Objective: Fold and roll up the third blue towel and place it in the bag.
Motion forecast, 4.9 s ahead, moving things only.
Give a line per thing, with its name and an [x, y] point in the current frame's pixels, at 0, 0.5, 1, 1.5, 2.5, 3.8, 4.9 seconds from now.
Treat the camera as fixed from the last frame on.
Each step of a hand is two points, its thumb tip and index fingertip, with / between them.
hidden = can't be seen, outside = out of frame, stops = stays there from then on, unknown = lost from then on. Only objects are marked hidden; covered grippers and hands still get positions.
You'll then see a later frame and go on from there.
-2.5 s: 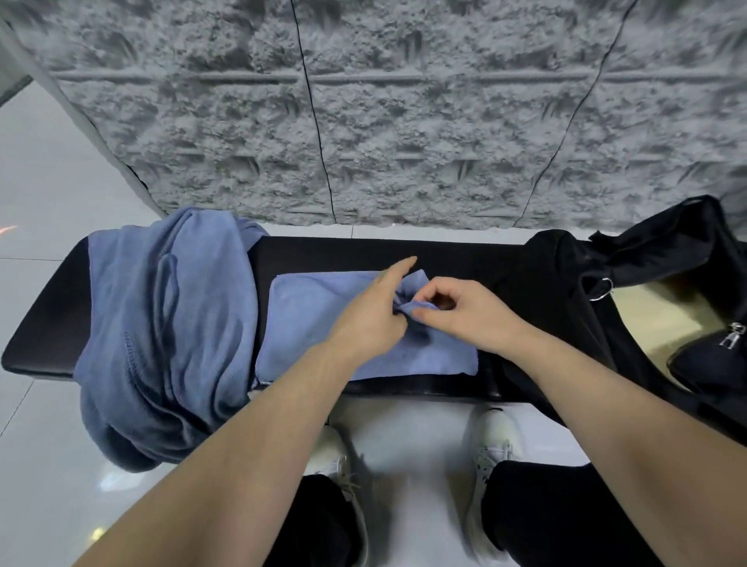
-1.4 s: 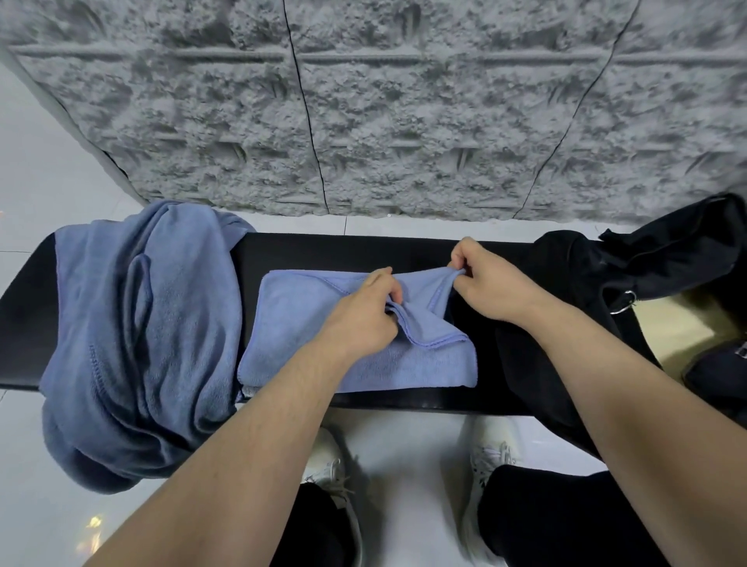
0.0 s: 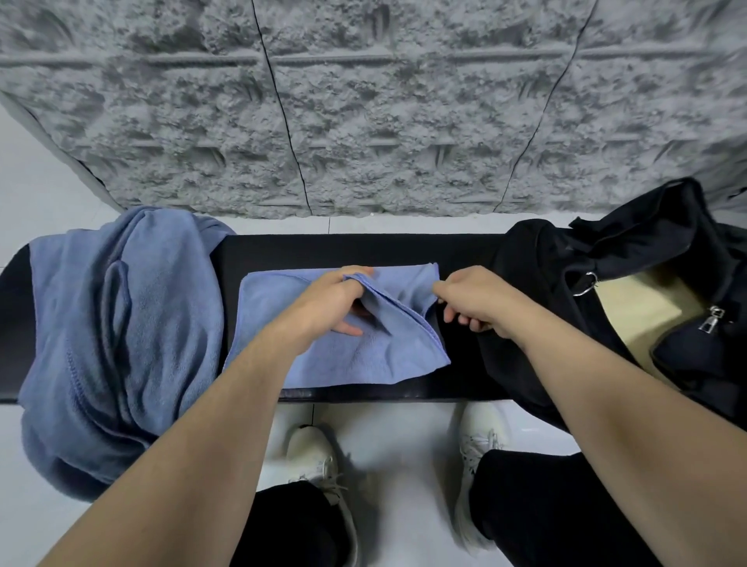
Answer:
blue towel: [344, 327] [344, 326] [345, 324] [348, 326] [350, 324] [373, 329] [379, 312]
left hand: [356, 284]/[381, 271] [377, 277]/[390, 274] [394, 270]/[400, 279] [410, 273]/[418, 277] [405, 258]/[412, 258] [311, 297]/[312, 290] [350, 360]/[354, 353]
right hand: [439, 290]/[438, 307] [444, 309]/[453, 313] [453, 304]/[450, 310] [425, 275]/[425, 276] [423, 274]/[423, 263] [413, 317]/[430, 310] [432, 353]/[434, 357]

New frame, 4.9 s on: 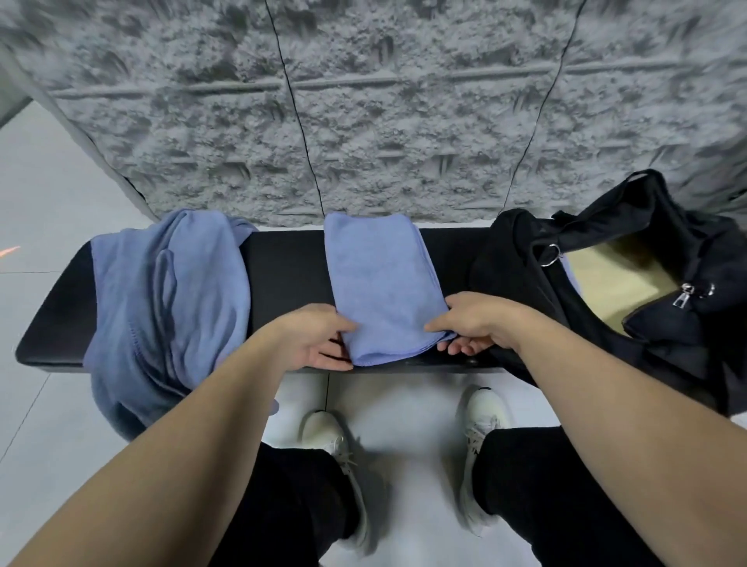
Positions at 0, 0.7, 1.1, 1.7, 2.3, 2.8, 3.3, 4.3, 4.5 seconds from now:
blue towel: [382, 290] [384, 283] [383, 284] [384, 287] [388, 284] [385, 282] [386, 279] [386, 274] [387, 273]
left hand: [357, 330]/[361, 325] [343, 315]/[328, 302] [369, 347]/[375, 328] [365, 356]/[385, 324] [369, 345]/[375, 344] [354, 334]/[375, 336] [351, 325]/[367, 331] [365, 326]/[365, 325] [363, 318]/[365, 321]
right hand: [428, 325]/[431, 330] [435, 332]/[441, 326] [408, 351]/[395, 336] [416, 358]/[403, 333] [422, 347]/[414, 353] [416, 334]/[406, 321] [416, 326]/[402, 331] [421, 326]/[406, 321] [424, 317]/[409, 312]

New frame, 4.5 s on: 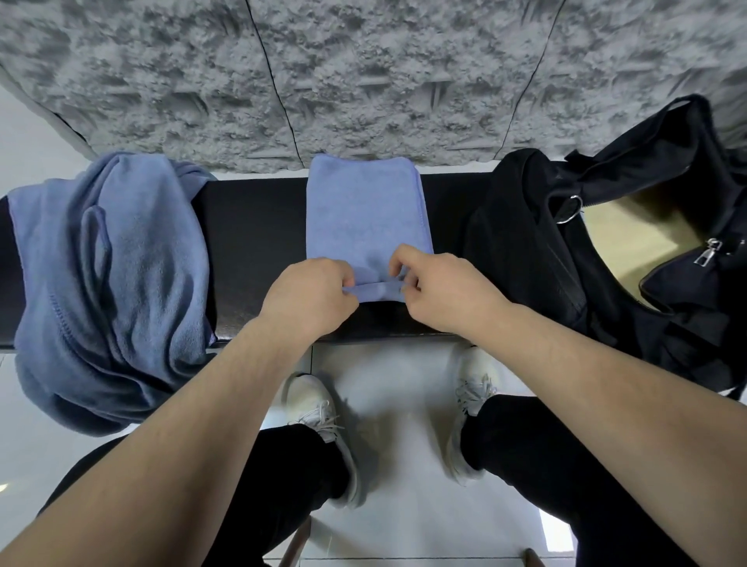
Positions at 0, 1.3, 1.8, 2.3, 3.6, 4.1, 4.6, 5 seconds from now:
blue towel: [369, 231] [374, 236] [376, 247] [375, 244] [376, 237] [388, 264] [388, 260] [388, 257]
left hand: [343, 286]/[346, 289] [343, 293]/[351, 277] [358, 297]/[355, 291] [351, 288]/[355, 283] [350, 282]/[355, 267] [363, 306]/[361, 313] [357, 295]/[379, 284] [359, 278]/[369, 280]
right hand: [413, 284]/[396, 278] [417, 294]/[395, 284] [419, 308]/[396, 306] [410, 280]/[399, 279] [415, 293]/[399, 273] [424, 311]/[402, 289] [417, 296]/[394, 277] [420, 300]/[413, 294]

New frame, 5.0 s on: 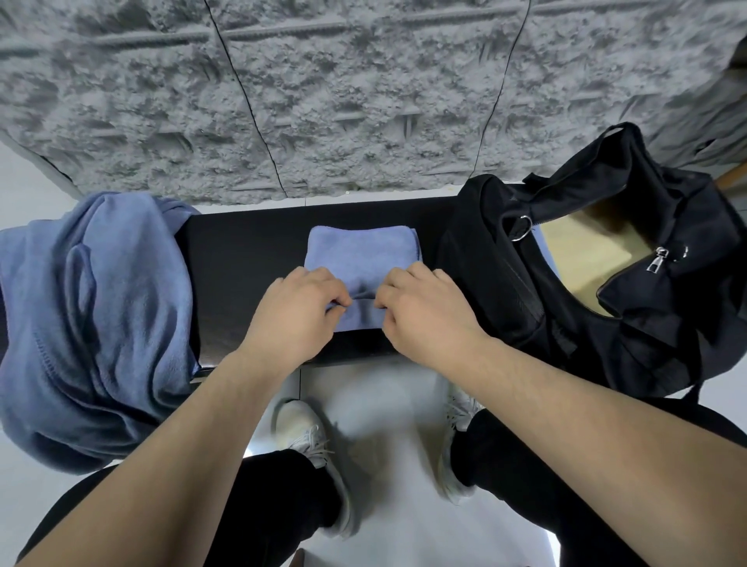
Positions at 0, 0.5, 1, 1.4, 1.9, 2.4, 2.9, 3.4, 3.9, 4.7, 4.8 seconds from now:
blue towel: [363, 279] [364, 278] [372, 295] [367, 290] [368, 286] [371, 287] [367, 303] [364, 295] [364, 310] [362, 301] [362, 298]
left hand: [337, 301]/[347, 301] [343, 330]/[345, 300] [344, 331]/[352, 328] [339, 315]/[346, 324] [347, 304]/[353, 294] [339, 310]/[349, 313] [357, 315]/[358, 317] [351, 314]/[355, 292] [354, 311]/[344, 330] [346, 306]/[352, 302] [341, 300]/[346, 306]
right hand: [396, 318]/[389, 313] [387, 306]/[376, 291] [394, 326]/[384, 315] [384, 322]/[369, 297] [384, 309]/[372, 286] [389, 304]/[377, 289] [379, 333]/[363, 292] [382, 302]/[366, 282] [381, 316]/[372, 300] [375, 301]/[360, 284] [374, 300]/[358, 278]

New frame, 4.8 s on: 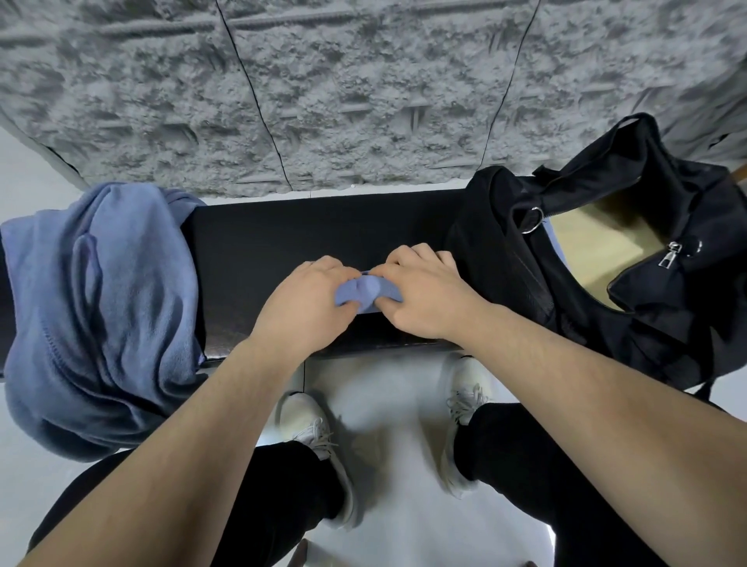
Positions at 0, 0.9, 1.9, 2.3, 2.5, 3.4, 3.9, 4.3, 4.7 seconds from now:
blue towel: [368, 291] [367, 288] [456, 287] [634, 272] [713, 282] [675, 274] [613, 267] [578, 244] [578, 245]
left hand: [347, 292]/[352, 299] [345, 301]/[353, 251] [414, 279]/[424, 228] [630, 259]/[612, 194] [688, 278]/[670, 210] [597, 257]/[601, 253] [599, 294]/[587, 288] [634, 318]/[618, 326] [636, 355]/[593, 333]
right hand: [380, 293]/[364, 270] [366, 297]/[372, 271] [443, 282]/[464, 228] [643, 217]/[617, 221] [728, 238]/[685, 256] [697, 226]/[665, 227] [603, 226]/[592, 225] [581, 233]/[590, 197] [586, 255]/[591, 224]

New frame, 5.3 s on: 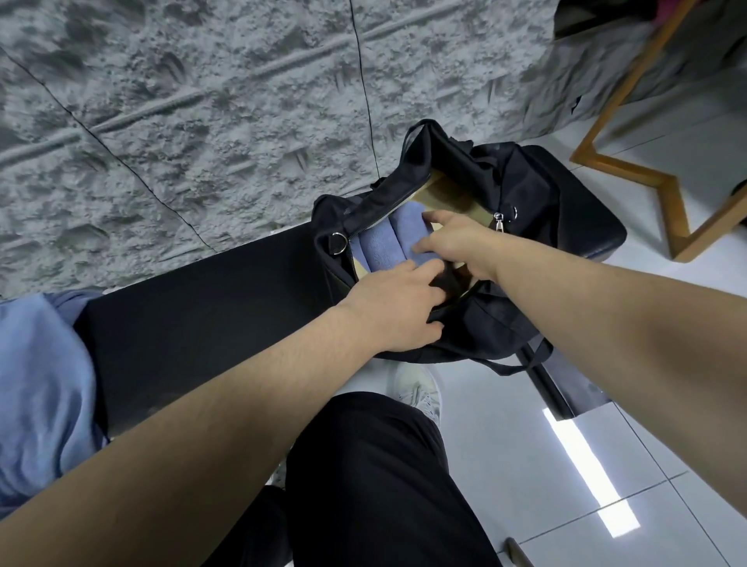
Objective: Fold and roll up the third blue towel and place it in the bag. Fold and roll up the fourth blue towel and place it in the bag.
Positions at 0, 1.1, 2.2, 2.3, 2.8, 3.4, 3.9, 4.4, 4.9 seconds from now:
blue towel: [416, 234] [398, 256] stops
blue towel: [37, 392] [37, 392] [37, 392] [37, 392] outside [146, 345] [210, 337] [241, 326] [263, 327]
left hand: [443, 319]/[437, 300] [261, 354]/[283, 329] outside outside outside [207, 294]/[195, 271] [139, 330]/[128, 335] [163, 304]/[164, 294] [180, 281]/[167, 262]
right hand: [412, 245]/[421, 212] [255, 266]/[259, 283] [123, 382]/[131, 391] [124, 384]/[130, 392] [119, 371]/[121, 383] [180, 275]/[181, 302] [230, 269]/[227, 279] [255, 282]/[263, 280] [279, 229]/[281, 241]

